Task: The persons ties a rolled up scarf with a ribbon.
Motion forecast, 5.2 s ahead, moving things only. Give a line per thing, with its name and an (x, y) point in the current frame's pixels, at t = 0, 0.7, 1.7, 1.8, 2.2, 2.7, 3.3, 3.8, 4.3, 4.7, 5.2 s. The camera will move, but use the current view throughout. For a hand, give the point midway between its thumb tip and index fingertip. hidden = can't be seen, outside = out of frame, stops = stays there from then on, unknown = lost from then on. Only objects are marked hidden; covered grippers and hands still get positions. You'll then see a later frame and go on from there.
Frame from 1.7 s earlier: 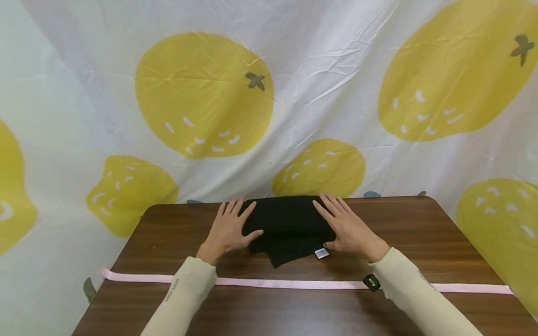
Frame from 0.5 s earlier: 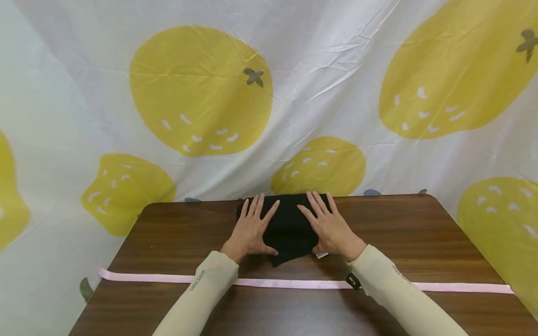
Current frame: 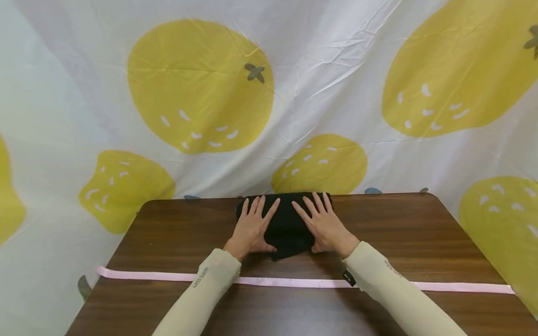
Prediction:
left hand: (280, 221) (279, 218) (279, 218) (279, 217) (278, 216) (278, 215) (277, 213) stops
right hand: (303, 225) (305, 213) (307, 215) (307, 217) (306, 222) (307, 219) (307, 219) (305, 222) (306, 225) (305, 228) (298, 242)

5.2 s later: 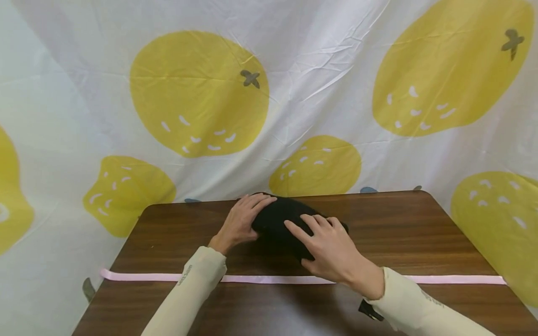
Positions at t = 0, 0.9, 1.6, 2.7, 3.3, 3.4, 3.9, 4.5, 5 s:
black scarf: (290, 219) (299, 233) (301, 255) (294, 264) (292, 261) (292, 261) (289, 270) stops
left hand: (272, 212) (283, 219) (291, 236) (292, 237) (287, 239) (286, 238) (268, 225) (250, 226) (244, 241)
right hand: (295, 239) (286, 254) (281, 266) (269, 289) (266, 293) (265, 293) (277, 270) (300, 243) (317, 238)

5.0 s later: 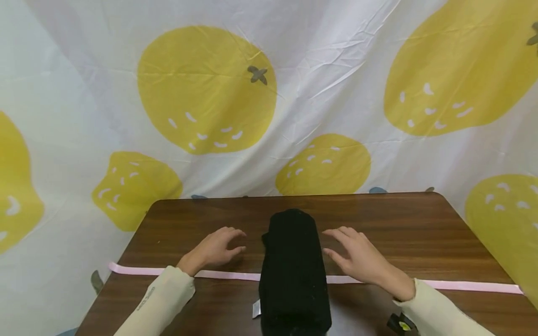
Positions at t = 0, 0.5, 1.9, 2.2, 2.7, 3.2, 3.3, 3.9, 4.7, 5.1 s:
pink ribbon: (256, 277) (256, 277) (256, 277) (256, 276) (257, 272) (257, 274) (257, 274) (256, 269) (255, 269) (255, 265)
left hand: (249, 239) (252, 252) (255, 269) (255, 268) (251, 264) (253, 265) (252, 265) (254, 262) (250, 260) (249, 255)
right hand: (323, 239) (329, 253) (326, 273) (332, 271) (334, 268) (329, 270) (329, 270) (327, 263) (330, 266) (338, 266)

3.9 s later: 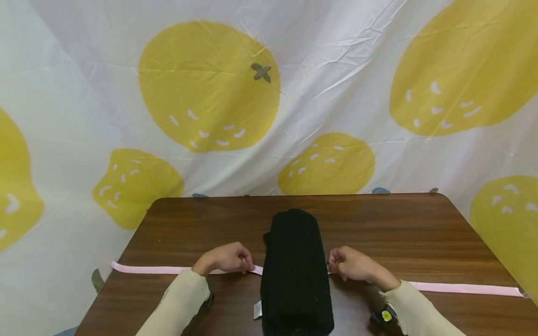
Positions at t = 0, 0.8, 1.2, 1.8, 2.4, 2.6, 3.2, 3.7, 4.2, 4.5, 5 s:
pink ribbon: (258, 270) (257, 269) (257, 265) (255, 263) (258, 256) (260, 254) (263, 249) (264, 246) (267, 246) (268, 246) (272, 244)
left hand: (255, 262) (252, 260) (251, 256) (246, 254) (254, 244) (257, 241) (263, 237) (267, 234) (269, 233) (271, 232) (276, 231)
right hand: (330, 264) (333, 267) (341, 267) (343, 262) (343, 253) (342, 250) (339, 245) (334, 242) (331, 237) (329, 235) (326, 231)

